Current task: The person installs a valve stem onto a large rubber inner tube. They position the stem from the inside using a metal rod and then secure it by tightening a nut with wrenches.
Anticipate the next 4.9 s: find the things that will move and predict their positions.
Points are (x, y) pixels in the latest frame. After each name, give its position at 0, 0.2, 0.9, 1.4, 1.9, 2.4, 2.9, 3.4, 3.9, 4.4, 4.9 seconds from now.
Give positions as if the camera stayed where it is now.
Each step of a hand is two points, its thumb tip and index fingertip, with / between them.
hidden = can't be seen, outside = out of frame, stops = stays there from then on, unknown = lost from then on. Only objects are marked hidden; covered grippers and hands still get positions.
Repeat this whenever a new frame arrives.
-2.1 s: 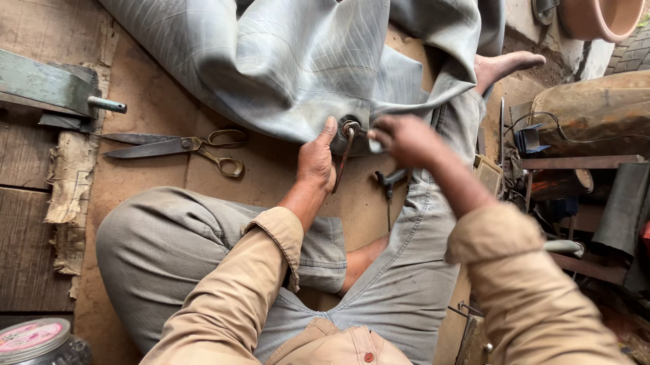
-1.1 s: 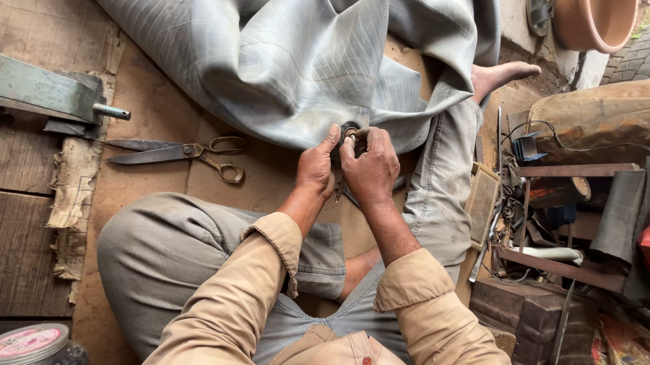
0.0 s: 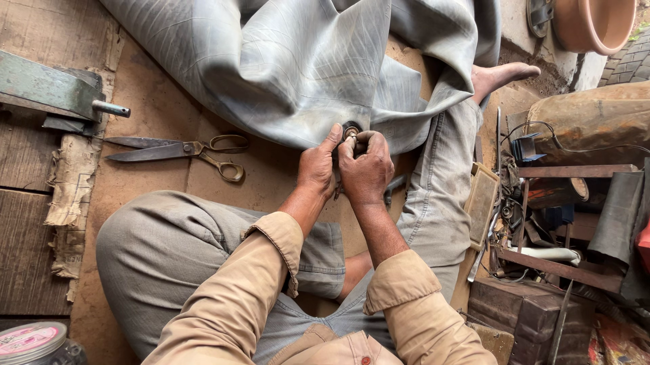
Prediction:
grey rubber inner tube with valve stem: (301, 61) (301, 62) (303, 61) (302, 62) (302, 62) (303, 63) (303, 63) (302, 61) (302, 36) (310, 35) (312, 39)

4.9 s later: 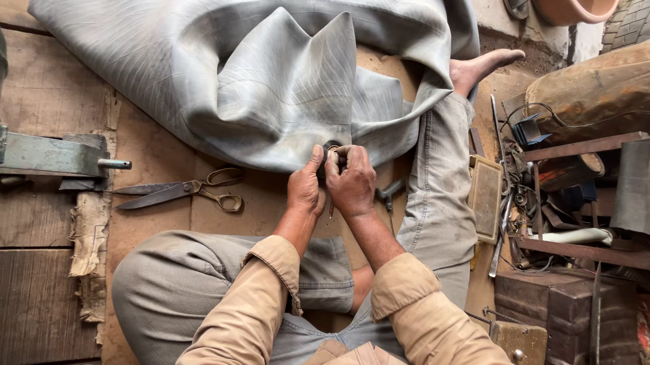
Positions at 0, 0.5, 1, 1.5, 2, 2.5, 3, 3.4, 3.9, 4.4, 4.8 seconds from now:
grey rubber inner tube with valve stem: (279, 71) (278, 74) (279, 74) (273, 79) (276, 81) (274, 45) (280, 36) (280, 33) (284, 33) (283, 39) (280, 39)

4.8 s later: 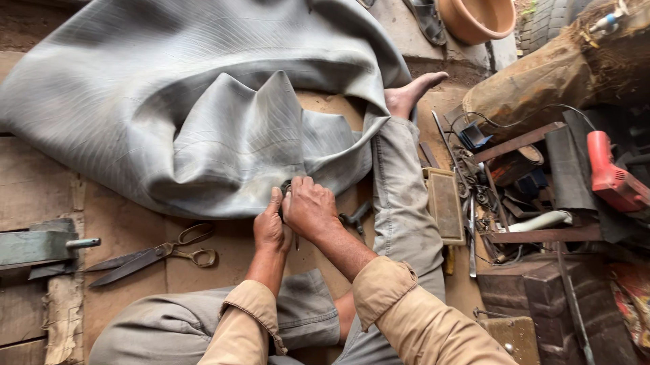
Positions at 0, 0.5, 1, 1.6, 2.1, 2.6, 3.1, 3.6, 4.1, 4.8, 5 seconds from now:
grey rubber inner tube with valve stem: (221, 101) (217, 101) (216, 105) (224, 121) (224, 124) (225, 124) (224, 126) (226, 126) (233, 129) (240, 135) (242, 136)
right hand: (286, 194)/(299, 191) (286, 194)/(297, 190) (283, 195)/(296, 190) (287, 196)/(299, 188) (285, 194)/(297, 192) (288, 196)/(296, 192) (284, 208)/(289, 195) (302, 289)/(302, 279) (310, 230)/(309, 233) (291, 187)/(302, 177) (292, 187)/(299, 178)

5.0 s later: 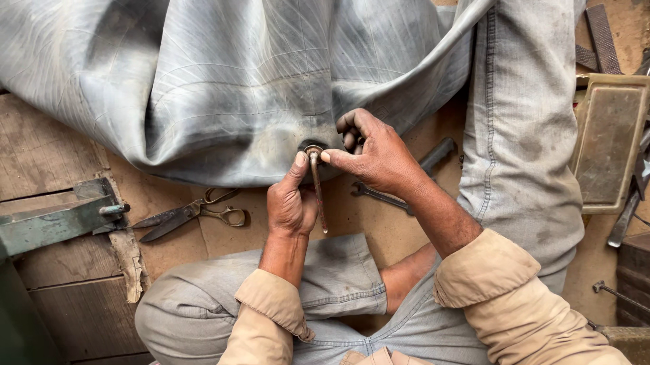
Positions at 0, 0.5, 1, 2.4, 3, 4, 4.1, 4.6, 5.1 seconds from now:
grey rubber inner tube with valve stem: (244, 71) (246, 71) (245, 73) (227, 73) (223, 75) (218, 88) (217, 91) (225, 99) (228, 102)
small metal valve nut: hidden hidden hidden hidden (351, 143) (372, 224) (363, 234) (341, 245) (331, 239)
left hand: (298, 158)/(311, 154) (298, 158)/(310, 154) (297, 157)/(308, 150) (305, 170)/(309, 155) (284, 160)/(301, 149) (284, 167)/(298, 152) (285, 167)/(298, 151) (289, 168)/(302, 149) (288, 168)/(303, 151)
right hand: (324, 158)/(340, 134) (325, 155)/(339, 139) (323, 155)/(337, 136) (327, 159)/(329, 134) (325, 159)/(330, 134) (379, 227)/(367, 209) (372, 234)/(363, 221) (338, 255)/(346, 225) (325, 253)/(341, 201)

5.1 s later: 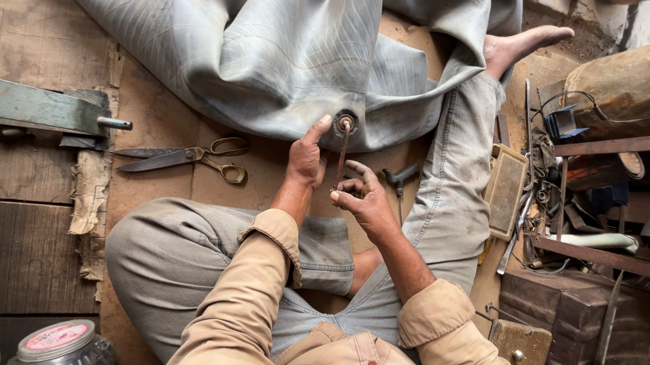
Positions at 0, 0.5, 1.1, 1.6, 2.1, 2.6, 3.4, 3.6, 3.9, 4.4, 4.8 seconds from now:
grey rubber inner tube with valve stem: (301, 56) (296, 52) (295, 46) (304, 44) (305, 47) (299, 45) (287, 29) stops
small metal valve nut: (336, 190) (345, 143) (347, 124) (345, 124) (346, 123) (342, 125) (346, 122) (347, 123) (346, 126) hidden hidden
right hand: (333, 195)/(348, 164) (346, 144)/(359, 138) (351, 133)/(349, 114) (354, 126)/(353, 112) (348, 120)/(361, 110) (346, 123)/(356, 117) (337, 127)/(354, 127) (340, 129)/(354, 124) (340, 129)/(354, 123) (341, 121)/(351, 127) (341, 126)/(353, 128)

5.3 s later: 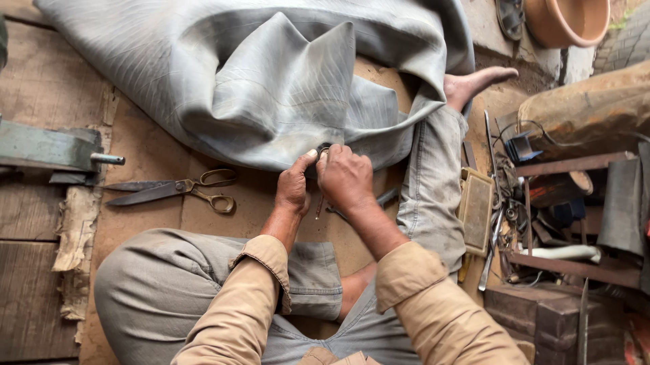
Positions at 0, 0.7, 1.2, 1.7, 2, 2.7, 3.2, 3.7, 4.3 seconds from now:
small open-ended wrench: (337, 212) (338, 212) (366, 157) (341, 149) (343, 152) (338, 196) (352, 135) (324, 166) (328, 167)
left hand: (310, 153)/(317, 151) (321, 165)/(323, 162) (318, 163)/(321, 162) (318, 163)/(321, 162) (319, 157)/(323, 156) (317, 155)/(321, 155) (315, 157)/(319, 155) (304, 156)/(310, 154) (308, 157)/(316, 154)
right hand: (321, 155)/(334, 159) (342, 224)/(347, 209) (363, 161)/(361, 155) (333, 150)/(340, 145) (336, 153)/(343, 147) (337, 179)/(338, 180) (345, 145)/(354, 139) (318, 167)/(328, 156) (319, 164)/(329, 160)

